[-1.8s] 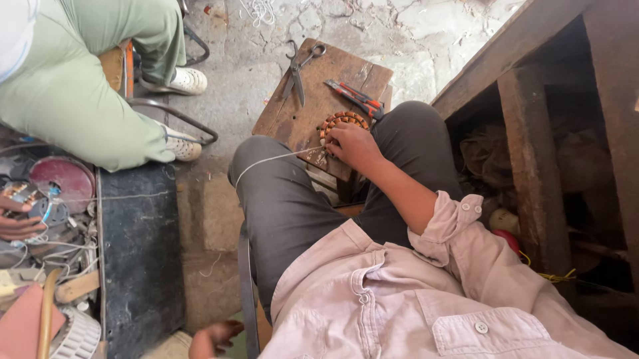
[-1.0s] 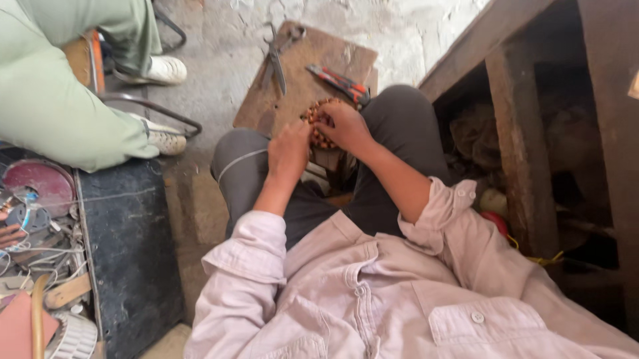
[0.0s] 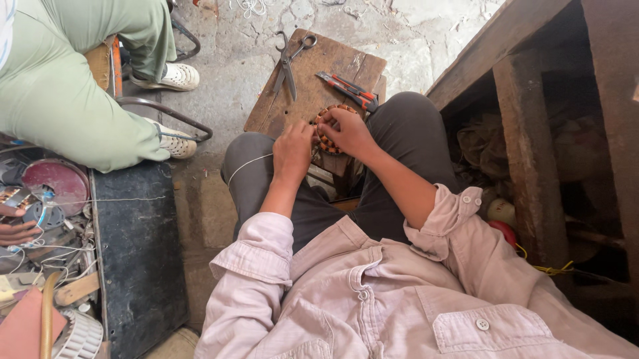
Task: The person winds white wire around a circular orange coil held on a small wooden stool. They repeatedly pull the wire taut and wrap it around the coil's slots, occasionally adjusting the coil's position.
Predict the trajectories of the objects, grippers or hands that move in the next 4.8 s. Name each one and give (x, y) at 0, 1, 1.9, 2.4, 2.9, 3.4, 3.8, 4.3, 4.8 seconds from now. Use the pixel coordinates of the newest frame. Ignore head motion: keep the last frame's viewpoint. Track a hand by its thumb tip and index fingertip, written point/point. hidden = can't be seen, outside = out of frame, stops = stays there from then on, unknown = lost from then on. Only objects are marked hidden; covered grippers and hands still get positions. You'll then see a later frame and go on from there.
white string: (252, 161) (253, 156) (257, 158) (262, 158) (266, 158) (267, 155) (295, 137) (291, 137) (307, 121)
left hand: (317, 135)/(313, 132) (314, 132)/(313, 130) (317, 135)/(312, 122) (307, 115)/(307, 112) (302, 118)/(307, 112) (316, 125)/(317, 117) (277, 108)/(282, 99) (262, 108)/(266, 105) (316, 127)/(317, 118)
right hand: (321, 125)/(325, 122) (324, 137)/(326, 132) (322, 128)/(321, 123) (322, 135)/(322, 131) (322, 118)/(321, 108) (322, 116)/(319, 112) (318, 131)/(319, 127) (387, 66)/(384, 68) (322, 124)/(315, 119)

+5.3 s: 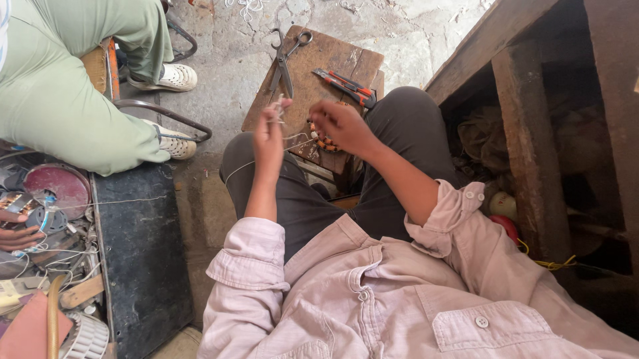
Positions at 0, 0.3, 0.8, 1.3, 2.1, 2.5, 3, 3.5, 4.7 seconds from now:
round copper-wound stator coil: (333, 127) (333, 127) (333, 127) (333, 127) (333, 127) (333, 127) (335, 124) (345, 120) (336, 131)
white string: (287, 135) (301, 121) (308, 125) (305, 124) (289, 119) (300, 120) (201, 167) (247, 143) (249, 150)
left hand: (277, 114)/(285, 108) (293, 118)/(298, 119) (310, 125)/(310, 125) (306, 124)/(304, 114) (275, 114)/(281, 117) (308, 133)/(312, 123) (168, 166)/(168, 167) (209, 135)/(194, 135) (314, 137)/(315, 130)
right hand: (312, 120)/(311, 118) (319, 111)/(318, 107) (318, 113)/(316, 103) (323, 113)/(318, 111) (317, 123)/(319, 109) (324, 111)/(316, 107) (320, 120)/(322, 116) (316, 129)/(320, 125) (322, 120)/(325, 115)

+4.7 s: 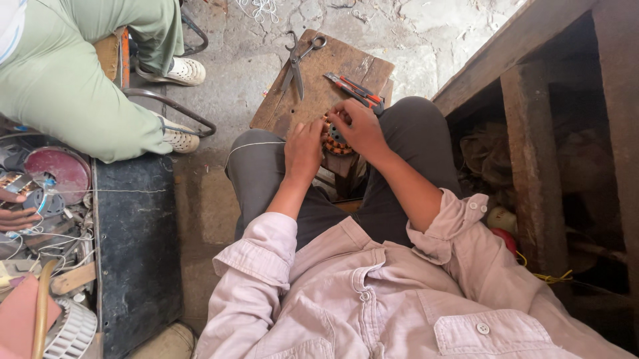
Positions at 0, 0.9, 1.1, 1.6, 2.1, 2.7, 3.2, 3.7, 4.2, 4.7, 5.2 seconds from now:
white string: (256, 144) (255, 142) (255, 144) (253, 145) (255, 144) (253, 145) (255, 142) (265, 143) (299, 123) (310, 113) (315, 128)
left hand: (321, 135)/(323, 129) (323, 141)/(321, 126) (320, 133)/(316, 124) (322, 139)/(317, 136) (325, 146)/(317, 137) (320, 131)/(314, 130) (328, 140)/(325, 135) (314, 118)/(313, 120) (304, 121)/(308, 120) (310, 124)/(314, 120) (318, 133)/(318, 131)
right hand: (331, 118)/(333, 113) (329, 123)/(332, 118) (329, 137)/(331, 131) (325, 130)/(327, 124) (324, 137)/(325, 132) (328, 125)/(329, 121) (325, 127)/(326, 123) (328, 125)/(326, 122) (323, 134)/(323, 122) (325, 124)/(326, 117) (336, 108)/(329, 113)

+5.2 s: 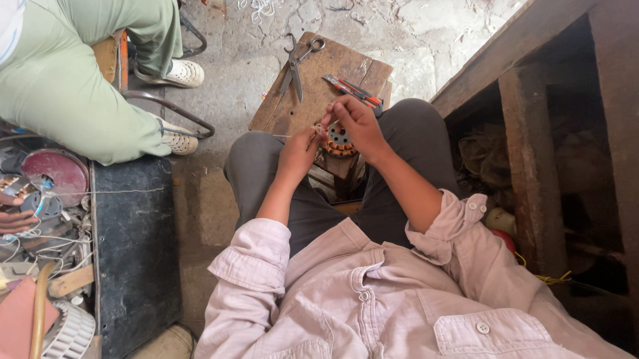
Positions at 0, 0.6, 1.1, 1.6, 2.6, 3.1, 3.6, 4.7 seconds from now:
white string: (316, 129) (319, 127) (292, 118) (275, 115) (285, 125) (288, 108) (281, 111) (326, 115)
left hand: (319, 134)/(319, 132) (320, 132)/(323, 134) (285, 116)/(295, 115) (258, 113)/(269, 113) (262, 114)/(267, 109) (289, 112)/(277, 97) (264, 113)/(271, 114) (323, 133)/(323, 131)
right hand: (337, 108)/(330, 114) (335, 111)/(328, 117) (326, 124)/(325, 126) (324, 138)/(326, 129) (323, 133)/(324, 128) (329, 117)/(323, 122) (328, 128)/(327, 123) (338, 113)/(329, 116)

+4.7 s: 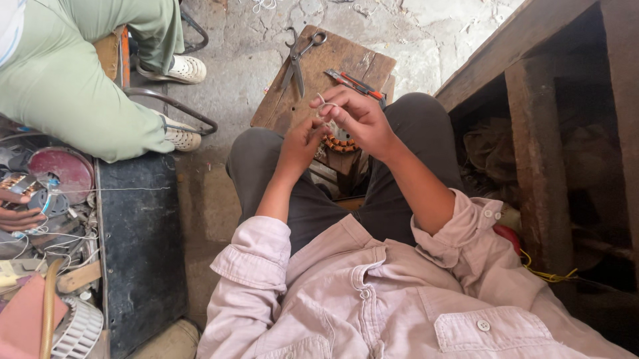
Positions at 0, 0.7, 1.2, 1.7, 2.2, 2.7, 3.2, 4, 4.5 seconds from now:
round copper-wound stator coil: (343, 128) (343, 128) (346, 130) (340, 134) (342, 133) (343, 133) (343, 132) (334, 144) (335, 148)
white string: (323, 116) (241, 150) (251, 146) (251, 151) (252, 149) (252, 148) (256, 146) (314, 139) (292, 139)
left hand: (321, 134)/(321, 132) (201, 159)/(198, 165) (218, 131)/(202, 125) (320, 144)/(318, 137) (322, 145)/(315, 139) (321, 145)/(315, 133) (315, 132)/(310, 127) (322, 154)/(311, 134) (296, 129)/(302, 129)
right hand: (335, 114)/(326, 117) (334, 116)/(333, 121) (325, 138)/(329, 134) (326, 125)/(329, 121) (323, 137)/(322, 133) (323, 138)/(324, 133) (327, 139)/(328, 134) (324, 127)/(323, 124) (319, 144)/(318, 141)

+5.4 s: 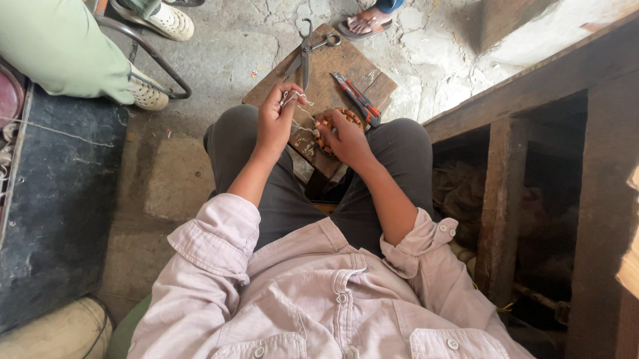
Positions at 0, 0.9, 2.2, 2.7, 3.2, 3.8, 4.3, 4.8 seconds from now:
round copper-wound stator coil: (339, 133) (339, 132) (342, 127) (349, 129) (349, 129) (352, 130) (348, 126) (352, 120)
white string: (297, 106) (315, 102) (166, 100) (186, 154) (244, 140) (274, 134) (247, 135) (200, 156)
left hand: (295, 95)/(300, 91) (310, 101)/(312, 98) (26, 39)/(57, 40) unknown
right hand: (324, 125)/(324, 124) (348, 104)/(339, 108) (331, 120)/(328, 124) (410, 229)/(402, 215) (357, 147)/(362, 122) (328, 142)/(336, 121) (357, 104)/(353, 103) (339, 120)/(340, 116)

